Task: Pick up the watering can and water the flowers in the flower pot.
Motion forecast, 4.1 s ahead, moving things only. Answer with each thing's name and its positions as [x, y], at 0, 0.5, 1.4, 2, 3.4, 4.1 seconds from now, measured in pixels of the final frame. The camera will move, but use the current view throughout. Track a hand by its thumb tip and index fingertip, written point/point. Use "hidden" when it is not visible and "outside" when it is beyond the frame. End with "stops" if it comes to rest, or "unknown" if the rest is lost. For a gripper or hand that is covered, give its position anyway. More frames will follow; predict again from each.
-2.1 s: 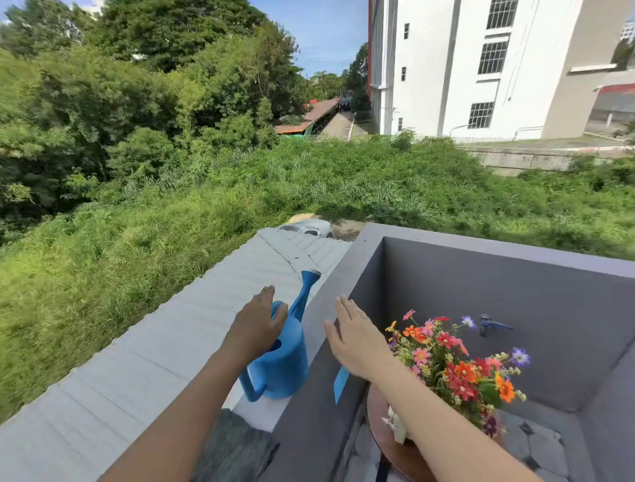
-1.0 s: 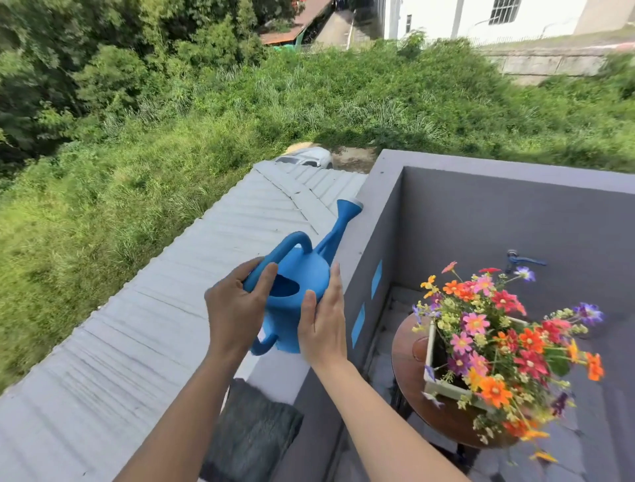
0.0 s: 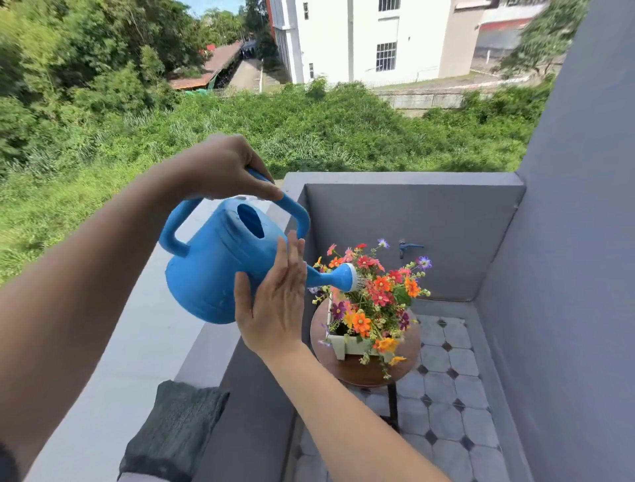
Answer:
blue watering can: [223, 261] [215, 247] [210, 251] [224, 224] [194, 237] [209, 236]
left hand: [286, 194]/[277, 192] [287, 182]/[275, 182] [294, 186]/[283, 187] [290, 149]/[276, 150] [259, 162]/[246, 164] [272, 157]/[257, 162]
right hand: [247, 266]/[282, 235] [237, 254]/[273, 221] [229, 263]/[267, 223] [247, 226]/[283, 191] [221, 240]/[258, 199] [215, 254]/[248, 196]

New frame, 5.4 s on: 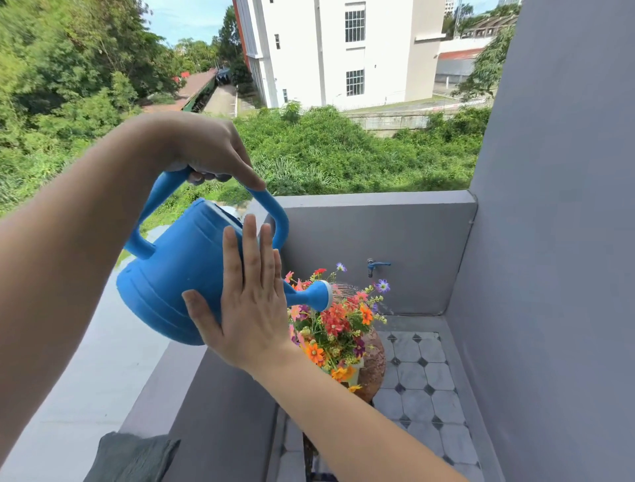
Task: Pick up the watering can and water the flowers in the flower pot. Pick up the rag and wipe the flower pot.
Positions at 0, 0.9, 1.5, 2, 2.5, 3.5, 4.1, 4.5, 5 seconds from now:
blue watering can: [189, 272] [188, 289] [190, 366] [151, 358] [178, 353] [188, 348] stops
dark gray rag: [132, 460] [132, 460] [132, 460] [132, 460] [132, 460] outside [180, 457] [267, 415] [314, 396]
left hand: [262, 188]/[246, 192] [253, 196]/[233, 204] [161, 279]/[160, 282] [95, 324]/[104, 325] [148, 338]/[141, 337] [147, 455]/[126, 459] [170, 422]/[159, 442] [265, 384]/[264, 395] [321, 377]/[313, 365]
right hand: [196, 286]/[240, 223] [204, 296]/[247, 233] [203, 342]/[231, 290] [159, 317]/[175, 297] [193, 326]/[201, 311] [194, 444]/[216, 431] [224, 415]/[230, 416] [345, 417]/[347, 419] [364, 381]/[376, 365]

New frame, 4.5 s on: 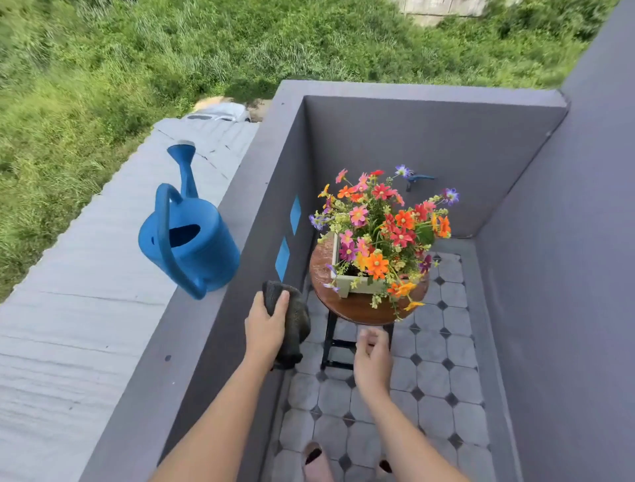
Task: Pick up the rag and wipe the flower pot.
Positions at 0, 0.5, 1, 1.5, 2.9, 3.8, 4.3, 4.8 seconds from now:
white square pot with colorful flowers: [377, 248] [373, 250] [371, 227] [380, 205] [386, 192] [384, 192] [380, 196] [383, 197]
dark gray rag: [288, 323] [334, 307] [329, 282] [346, 249] [363, 197] [375, 200] [357, 214] [349, 207]
left hand: [285, 291]/[283, 302] [343, 289]/[335, 277] [338, 261]/[332, 252] [347, 242]/[335, 227] [345, 203]/[363, 192] [361, 197]/[382, 195] [358, 229]/[373, 221] [347, 225]/[336, 203]
right hand: [365, 330]/[366, 331] [385, 297]/[400, 283] [380, 272]/[394, 261] [383, 242]/[394, 234] [395, 226]/[404, 222] [392, 226]/[403, 221] [392, 231]/[401, 226] [399, 233]/[400, 230]

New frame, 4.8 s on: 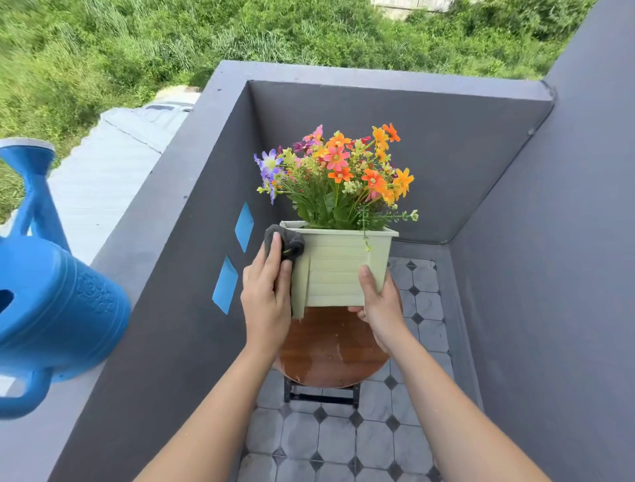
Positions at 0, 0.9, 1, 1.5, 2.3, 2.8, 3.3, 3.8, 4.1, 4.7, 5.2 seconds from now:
white square pot with colorful flowers: [335, 225] [344, 238] [346, 237] [344, 238] [339, 246] [350, 251] [355, 246] [352, 245] [353, 246] [349, 252] [351, 261]
dark gray rag: [286, 244] [295, 260] [290, 251] [294, 252] [272, 279] [291, 277] [315, 298] [311, 301] [320, 308] [298, 315] [302, 299]
left hand: [289, 262]/[274, 232] [288, 268]/[289, 238] [285, 253]/[286, 222] [283, 251]/[290, 226] [275, 260]/[260, 249] [300, 273]/[287, 255] [301, 311]/[311, 284] [308, 312]/[321, 291] [319, 317]/[332, 302] [292, 302]/[293, 282] [293, 296]/[295, 269]
right hand: [361, 267]/[363, 258] [367, 278]/[368, 269] [368, 280]/[366, 271] [375, 277]/[369, 270] [376, 277]/[385, 265] [346, 298]/[367, 280] [361, 287]/[371, 275] [364, 279]/[366, 277] [364, 278]/[364, 274] [371, 290]/[369, 282] [378, 300]/[372, 291]

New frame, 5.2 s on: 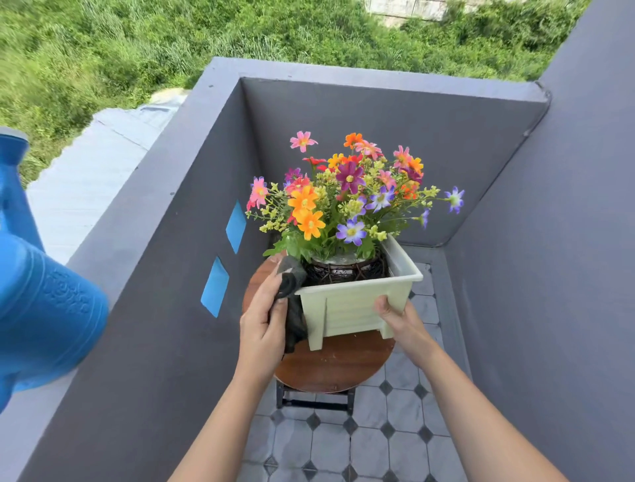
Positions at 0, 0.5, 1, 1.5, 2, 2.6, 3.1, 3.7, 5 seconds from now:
white square pot with colorful flowers: [343, 258] [357, 233] [360, 186] [343, 144] [318, 145] [265, 91] [339, 96] [370, 119] [454, 156]
dark gray rag: [292, 298] [303, 272] [285, 203] [249, 212] [200, 228] [162, 219] [202, 189] [245, 193] [323, 340]
left hand: [282, 294]/[284, 266] [299, 284]/[305, 244] [277, 222]/[304, 166] [248, 237]/[253, 172] [187, 164]/[211, 171] [199, 186]/[187, 161] [223, 186]/[217, 216] [214, 161]/[249, 163] [354, 381]/[343, 366]
right hand: [371, 298]/[366, 290] [383, 285]/[377, 278] [405, 248]/[370, 242] [414, 210]/[364, 200] [407, 204]/[351, 200] [413, 197]/[407, 157] [369, 179]/[370, 175] [416, 194]/[395, 199] [468, 212]/[465, 204]

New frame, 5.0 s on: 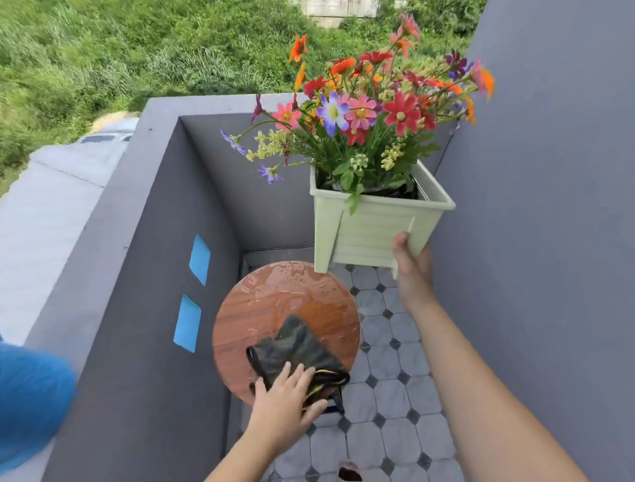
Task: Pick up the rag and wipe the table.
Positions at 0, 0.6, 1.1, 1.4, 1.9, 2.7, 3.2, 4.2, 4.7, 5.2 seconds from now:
white square pot with colorful flowers: [375, 184] [364, 185] [365, 166] [355, 163] [338, 167] [348, 163] [366, 154] [385, 145] [383, 153] [377, 158]
dark gray rag: [296, 360] [323, 340] [312, 297] [307, 286] [256, 306] [255, 368] [315, 377] [338, 328] [320, 344] [332, 343]
left hand: [327, 393]/[318, 379] [338, 365]/[348, 345] [345, 293]/[329, 282] [329, 287]/[327, 265] [270, 288]/[247, 277] [280, 366]/[255, 363] [365, 395]/[309, 357] [334, 346]/[333, 335] [339, 334]/[327, 315] [360, 343]/[361, 320]
right hand: [394, 231]/[392, 223] [384, 218]/[381, 213] [385, 201]/[383, 198] [378, 197]/[374, 204] [362, 201]/[360, 211] [374, 198]/[372, 198] [391, 191]/[388, 192] [411, 183]/[406, 188] [408, 191]/[404, 198] [402, 193]/[398, 198]

